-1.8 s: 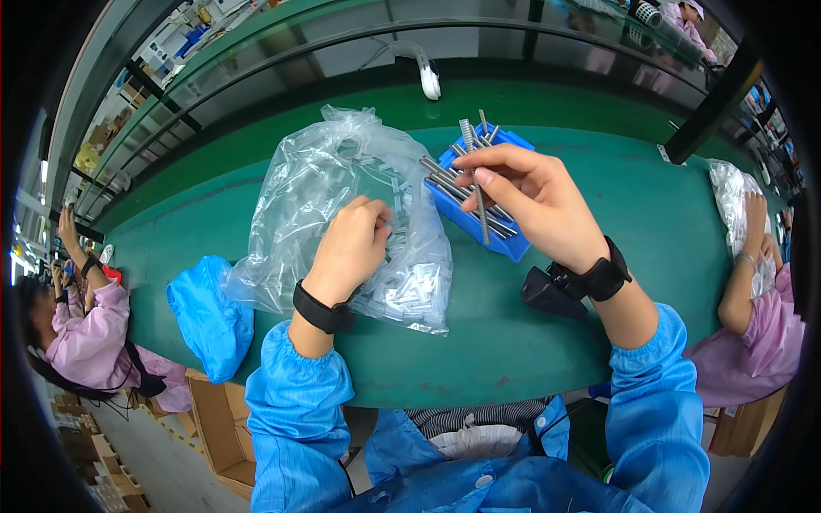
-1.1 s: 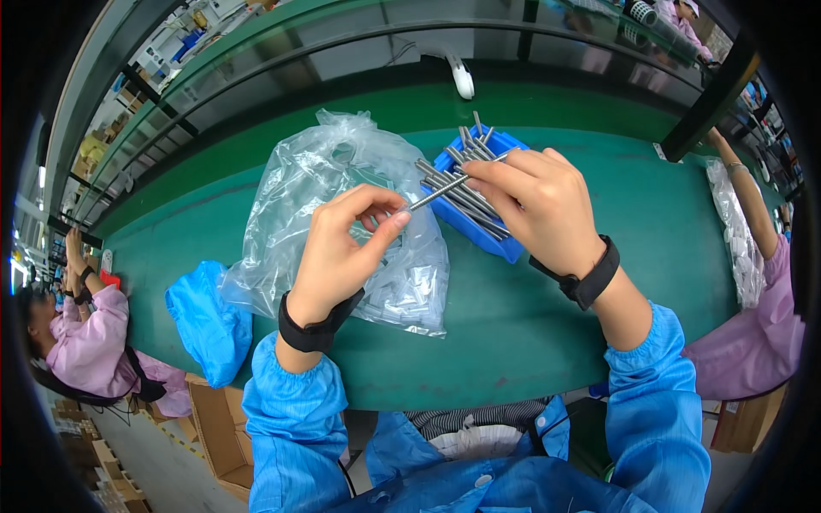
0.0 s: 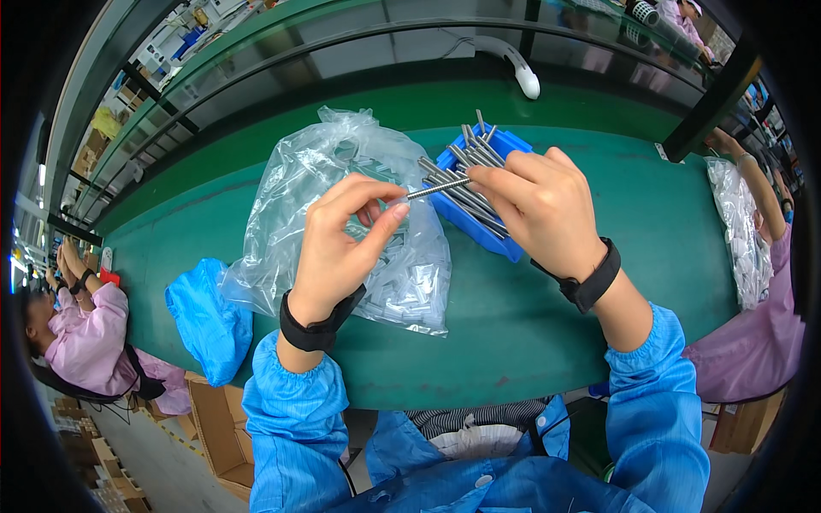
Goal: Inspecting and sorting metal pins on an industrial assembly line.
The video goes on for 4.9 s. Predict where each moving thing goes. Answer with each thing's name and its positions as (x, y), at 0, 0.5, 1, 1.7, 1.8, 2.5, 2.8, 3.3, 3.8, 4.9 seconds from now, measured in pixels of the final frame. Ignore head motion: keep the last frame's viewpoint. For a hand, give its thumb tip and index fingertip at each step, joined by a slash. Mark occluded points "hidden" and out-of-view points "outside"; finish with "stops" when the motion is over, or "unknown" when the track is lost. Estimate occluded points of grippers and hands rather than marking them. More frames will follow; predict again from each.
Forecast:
ribbed metal pin: (449, 185) (445, 191) (423, 195) (421, 202) (423, 203) (481, 86) (493, 102) stops
left hand: (401, 213)/(400, 197) (399, 212)/(403, 194) (385, 189)/(371, 162) (394, 196)/(379, 179) (398, 197)/(383, 181) (382, 208)/(382, 199) (383, 228)/(385, 219) (387, 208)/(387, 198) (397, 203)/(394, 183) (398, 208)/(394, 191)
right hand: (489, 190)/(483, 184) (485, 194)/(486, 187) (459, 219)/(462, 210) (450, 229)/(458, 220) (448, 230)/(457, 222) (508, 54)/(504, 56) (495, 176)/(495, 173) (490, 222)/(496, 216) (498, 223)/(501, 219) (526, 176)/(512, 159)

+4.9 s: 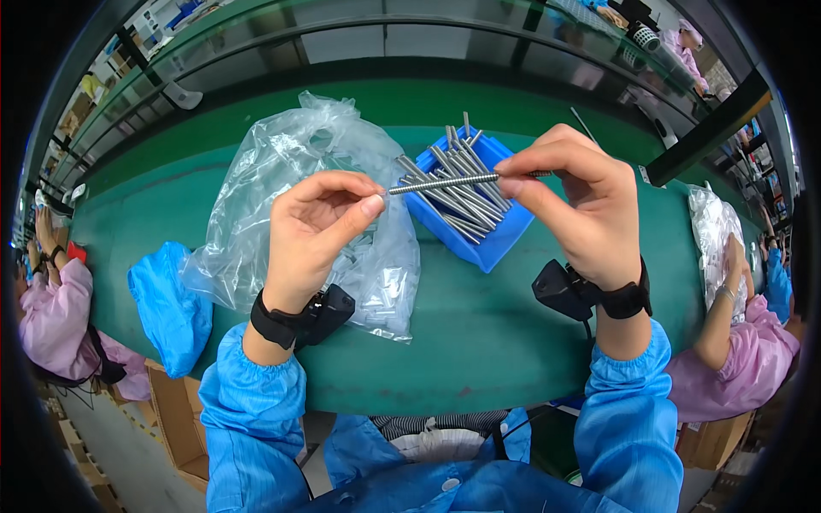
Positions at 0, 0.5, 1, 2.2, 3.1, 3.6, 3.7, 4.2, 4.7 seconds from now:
ribbed metal pin: (462, 181) (456, 184) (453, 188) (398, 197) (393, 204) (484, 169) (493, 176) (450, 204) (423, 218)
left hand: (372, 207)/(370, 189) (373, 208)/(371, 189) (376, 207)/(374, 193) (349, 184)/(337, 161) (359, 183)/(359, 159) (357, 231)/(364, 221) (358, 230)/(361, 222) (378, 220)/(377, 206) (388, 231)/(389, 213)
right hand: (513, 188)/(501, 169) (511, 191)/(498, 172) (508, 194)/(497, 174) (435, 224)/(436, 212) (421, 240)/(414, 208) (483, 189)/(464, 168) (482, 200)/(473, 172) (462, 218)/(453, 197) (450, 232)/(444, 219)

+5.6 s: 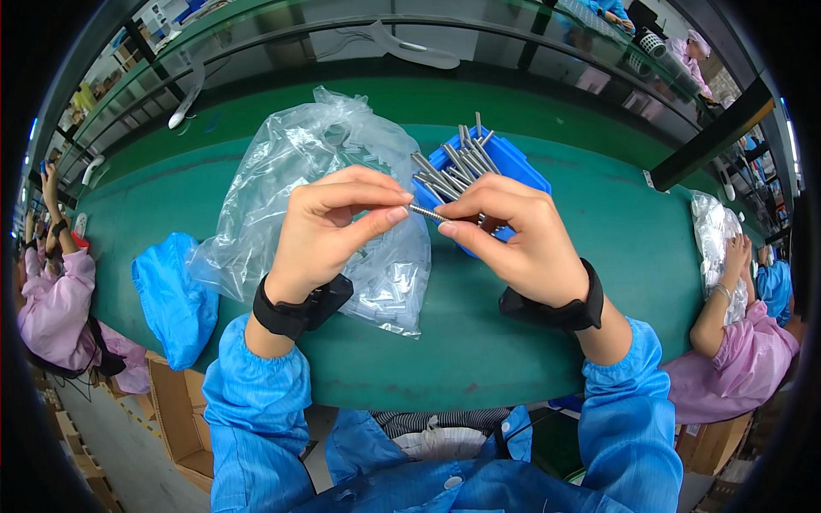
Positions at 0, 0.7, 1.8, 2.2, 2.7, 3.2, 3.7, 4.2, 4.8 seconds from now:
ribbed metal pin: (432, 214) (421, 204) (495, 74) (626, 145) stops
left hand: (398, 217)/(408, 198) (384, 200)/(378, 171) (369, 190)/(371, 182) (366, 234)/(367, 222) (378, 203)/(379, 184) (380, 201)/(373, 166) (383, 205)/(381, 174) (386, 208)/(388, 181) (382, 201)/(382, 174)
right hand: (452, 230)/(448, 218) (449, 233)/(447, 210) (514, 68)/(507, 66) (495, 199)/(496, 196) (479, 205)/(483, 200) (477, 206)/(481, 195) (479, 207)/(481, 199) (476, 213)/(478, 201) (480, 200)/(482, 189)

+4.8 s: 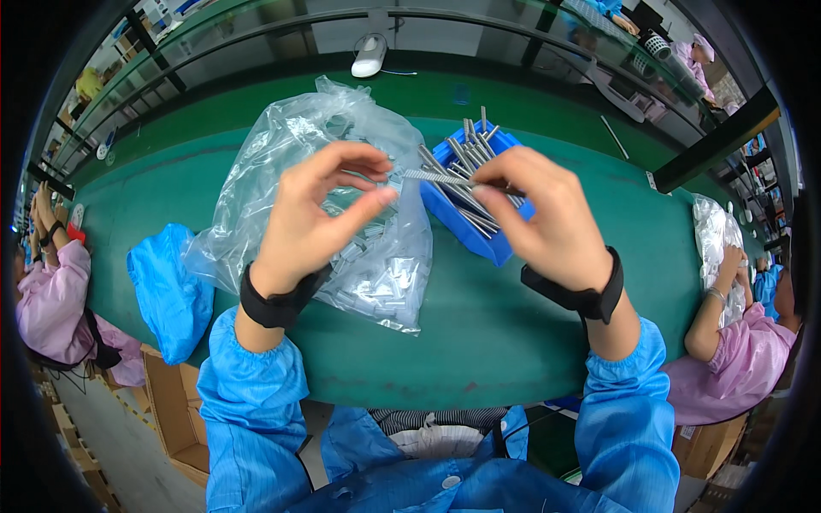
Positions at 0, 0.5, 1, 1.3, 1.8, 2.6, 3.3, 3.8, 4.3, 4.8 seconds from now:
ribbed metal pin: (452, 180) (486, 139) (511, 154) (505, 162) (507, 185) (504, 182) (500, 183) (498, 186) (496, 192) (463, 185)
left hand: (385, 194)/(386, 166) (371, 237)/(372, 226) (371, 223)/(375, 211) (378, 214)/(383, 202) (412, 226)/(415, 200) (414, 228)/(414, 201) (413, 224)/(409, 202) (417, 224)/(417, 202) (411, 220)/(409, 194) (399, 202)/(397, 181)
right hand: (486, 196)/(489, 185) (512, 164)/(510, 143) (511, 176)/(513, 93) (506, 185)/(511, 96) (495, 202)/(508, 169) (491, 200)/(502, 169) (489, 196)/(501, 165) (490, 201)/(497, 174) (483, 206)/(486, 182) (487, 190)/(490, 156)

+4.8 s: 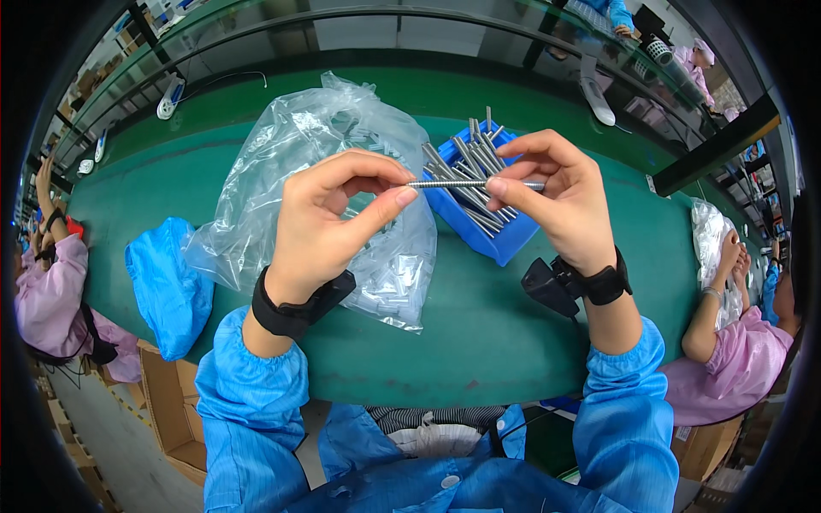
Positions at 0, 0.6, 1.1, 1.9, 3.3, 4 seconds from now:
ribbed metal pin: (470, 183) (452, 190) (448, 194) (455, 186) (493, 79) (599, 108)
left hand: (406, 199)/(405, 178) (402, 197)/(404, 175) (412, 202)/(408, 181) (395, 192)/(395, 173) (374, 202)/(373, 184) (387, 210)/(384, 196)
right hand: (494, 189)/(497, 156) (492, 201)/(494, 191) (502, 200)/(507, 199) (509, 199)/(511, 187) (549, 65)/(552, 61) (477, 205)/(482, 195)

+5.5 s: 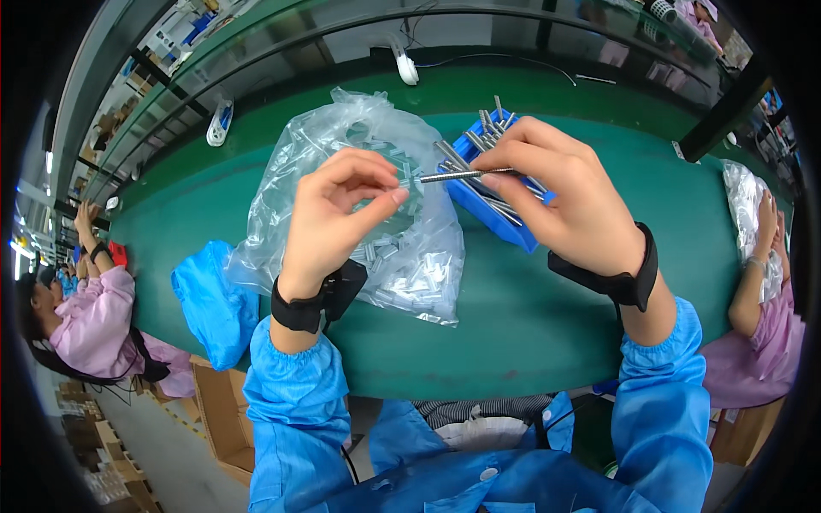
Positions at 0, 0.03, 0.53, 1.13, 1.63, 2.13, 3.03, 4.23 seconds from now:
ribbed metal pin: (464, 174) (465, 174) (464, 180) (460, 190) (453, 172) (449, 176) (440, 192) (426, 191)
left hand: (400, 195)/(397, 179) (401, 197)/(397, 180) (408, 198)/(405, 183) (423, 204)/(422, 186) (401, 183)/(399, 162) (387, 165)/(384, 147) (403, 173)/(389, 149) (409, 183)/(394, 166)
right hand: (499, 182)/(491, 169) (500, 182)/(492, 169) (493, 186)/(487, 176) (483, 197)/(483, 189) (485, 181)/(483, 173) (469, 192)/(470, 178) (449, 207)/(455, 193) (440, 209)/(445, 211)

